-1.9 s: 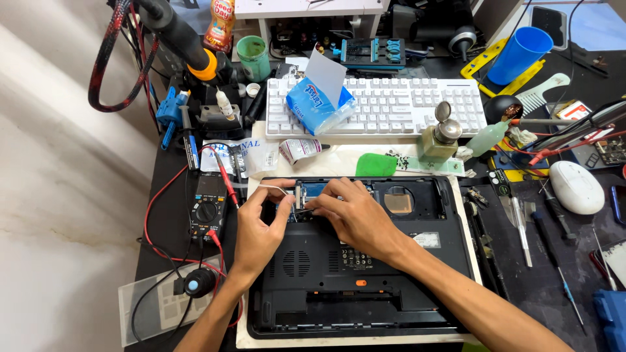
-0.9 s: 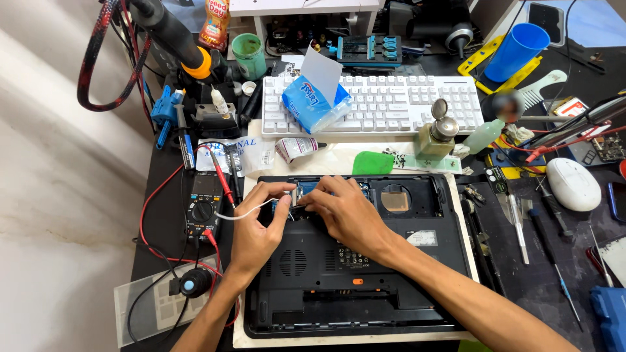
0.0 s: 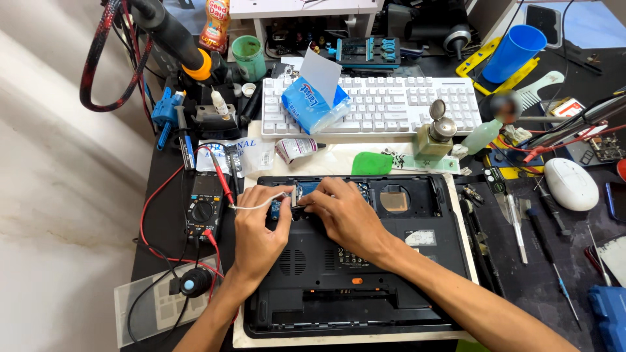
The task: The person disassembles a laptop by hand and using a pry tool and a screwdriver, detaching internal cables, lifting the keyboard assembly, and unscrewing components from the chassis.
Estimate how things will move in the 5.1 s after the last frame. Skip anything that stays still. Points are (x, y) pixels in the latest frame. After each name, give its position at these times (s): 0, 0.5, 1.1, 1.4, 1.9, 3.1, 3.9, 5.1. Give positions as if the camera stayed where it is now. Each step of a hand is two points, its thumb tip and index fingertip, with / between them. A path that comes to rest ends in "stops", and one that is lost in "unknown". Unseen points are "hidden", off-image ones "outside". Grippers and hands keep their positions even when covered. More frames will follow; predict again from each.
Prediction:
thin white antenna cable: (260, 203) (244, 228) (282, 189) (282, 192) (298, 203) hidden (354, 190) (389, 210)
metal tweezers: hidden hidden hidden (301, 209) (312, 198) hidden (520, 231) hidden
left hand: (286, 202)/(289, 190) (287, 200)/(289, 194) (272, 202)/(277, 193) (269, 203)/(275, 195) (275, 210)/(280, 201) (343, 196)/(355, 189) (366, 203)/(373, 189) (371, 204)/(380, 196)
right hand: (311, 211)/(303, 203) (310, 213)/(302, 207) (319, 203)/(308, 197) (320, 210)/(310, 203) (333, 196)/(325, 187) (409, 184)/(407, 175) (500, 203)/(505, 192) (485, 227)/(486, 217)

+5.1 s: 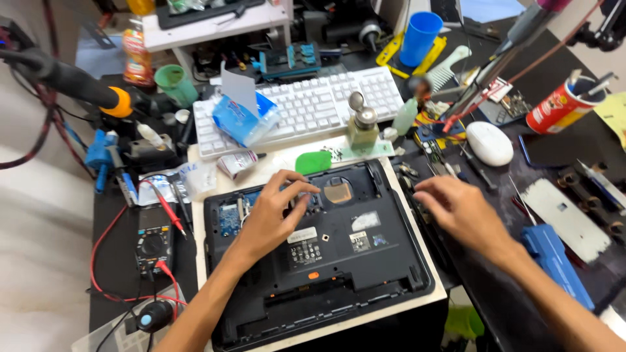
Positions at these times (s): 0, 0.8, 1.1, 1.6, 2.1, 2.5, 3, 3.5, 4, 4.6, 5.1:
black laptop: (315, 252) (315, 252) (317, 250) (317, 253) (320, 250) (314, 245) (300, 223) (312, 196) (306, 189) (316, 200) (303, 234)
left hand: (309, 201)/(315, 192) (222, 237)/(206, 214) (220, 250)/(207, 225) (206, 238)/(207, 219) (199, 228)/(207, 219) (193, 222)/(198, 208) (161, 217)/(149, 192) (170, 219)/(138, 181) (168, 208)/(143, 174) (276, 223)/(246, 172) (328, 280)/(338, 248)
right hand: (419, 198)/(420, 189) (391, 222)/(395, 198) (391, 223)/(396, 198) (382, 225)/(397, 205) (388, 227)/(399, 202) (399, 225)/(407, 199) (415, 217)/(426, 170) (414, 207)/(428, 166) (414, 200)/(426, 148) (429, 157)/(438, 144) (394, 197)/(386, 177)

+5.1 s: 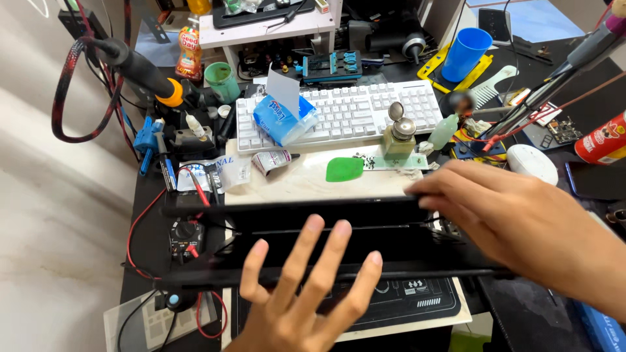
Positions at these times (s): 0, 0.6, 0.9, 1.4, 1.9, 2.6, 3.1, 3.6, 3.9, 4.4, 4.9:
black laptop: (337, 240) (339, 242) (333, 265) (336, 263) (342, 235) (332, 198) (333, 191) stops
silver pen-shaped pry knife: (510, 217) (510, 217) (510, 217) (510, 217) (510, 217) (510, 217) (510, 217) (510, 217) (506, 200) (511, 205) (589, 195)
left hand: (359, 287)/(373, 258) (360, 300)/(370, 287) (380, 329)/(388, 318) (381, 339)/(394, 324) (364, 342)/(376, 317) (366, 343)/(372, 297) (392, 280)/(394, 251) (423, 242)/(426, 213) (435, 234)/(434, 211) (428, 241)/(432, 207) (395, 255)/(399, 217)
right hand: (432, 215)/(426, 194) (387, 207)/(391, 169) (379, 240)/(371, 208) (388, 246)/(382, 223) (390, 200)/(379, 182) (343, 94)/(368, 70) (368, 191)/(384, 172) (452, 263)/(463, 255) (497, 231)/(503, 218) (510, 228)/(525, 222) (569, 205)/(577, 204)

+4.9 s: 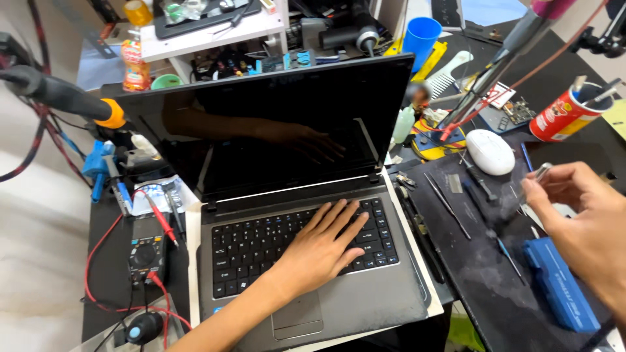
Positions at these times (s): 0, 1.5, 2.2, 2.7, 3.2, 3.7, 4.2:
silver pen-shaped pry knife: (539, 175) (488, 198) (444, 171) (406, 168) (402, 168) (401, 168) (396, 177)
left hand: (362, 254)/(363, 214) (362, 251)/(365, 213) (353, 243)/(349, 217) (349, 241)/(347, 217) (361, 258)/(360, 229) (362, 246)/(351, 214) (359, 245)/(348, 216)
right hand: (524, 185)/(531, 184) (488, 239)/(495, 237) (415, 203)/(414, 190) (377, 192)/(380, 183) (378, 191)/(381, 183) (375, 190)/(379, 183) (371, 197)/(377, 187)

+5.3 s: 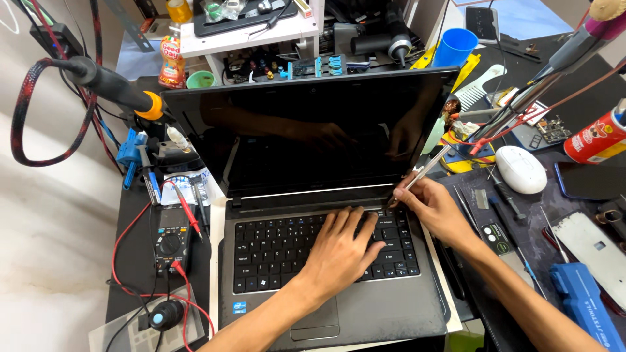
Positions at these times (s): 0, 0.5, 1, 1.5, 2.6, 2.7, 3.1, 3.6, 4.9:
silver pen-shaped pry knife: (423, 173) (420, 173) (419, 177) (419, 175) (416, 180) (416, 180) (428, 176) (400, 191) (392, 192)
left hand: (381, 246)/(371, 216) (384, 248)/(379, 217) (386, 250)/(385, 218) (387, 247)/(384, 216) (372, 250)/(370, 218) (357, 247)/(353, 215) (333, 235)/(325, 213) (328, 229)/(327, 215) (225, 144)/(236, 149)
right hand: (398, 193)/(395, 194) (395, 194)/(394, 194) (392, 197)/(393, 198) (393, 193)/(394, 190) (390, 199)/(392, 196) (392, 200)/(392, 198) (399, 198)/(403, 198) (375, 206)/(374, 202) (366, 207)/(366, 200)

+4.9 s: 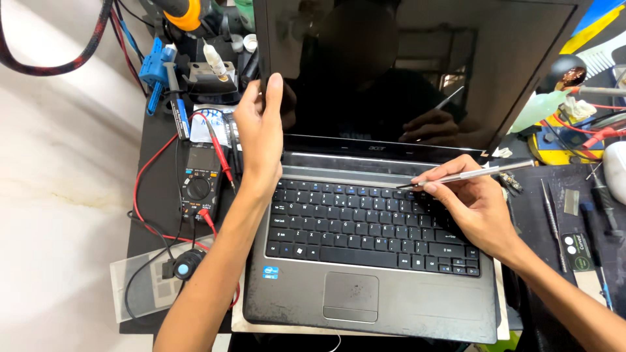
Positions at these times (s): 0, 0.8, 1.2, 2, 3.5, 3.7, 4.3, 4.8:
silver pen-shaped pry knife: (469, 174) (435, 174) (438, 178) (434, 179) (408, 149) (405, 143) stops
left hand: (276, 77)/(287, 85) (347, 193)/(347, 170) (257, 39)/(267, 22) (258, 105)/(234, 70) (351, 209)/(358, 181) (353, 209)/(358, 182) (366, 207)/(362, 179) (383, 207)/(368, 195)
right hand: (431, 185)/(433, 177) (402, 187)/(401, 179) (402, 188)/(401, 182) (399, 187)/(398, 182) (388, 176)/(387, 165) (385, 173)/(384, 164) stops

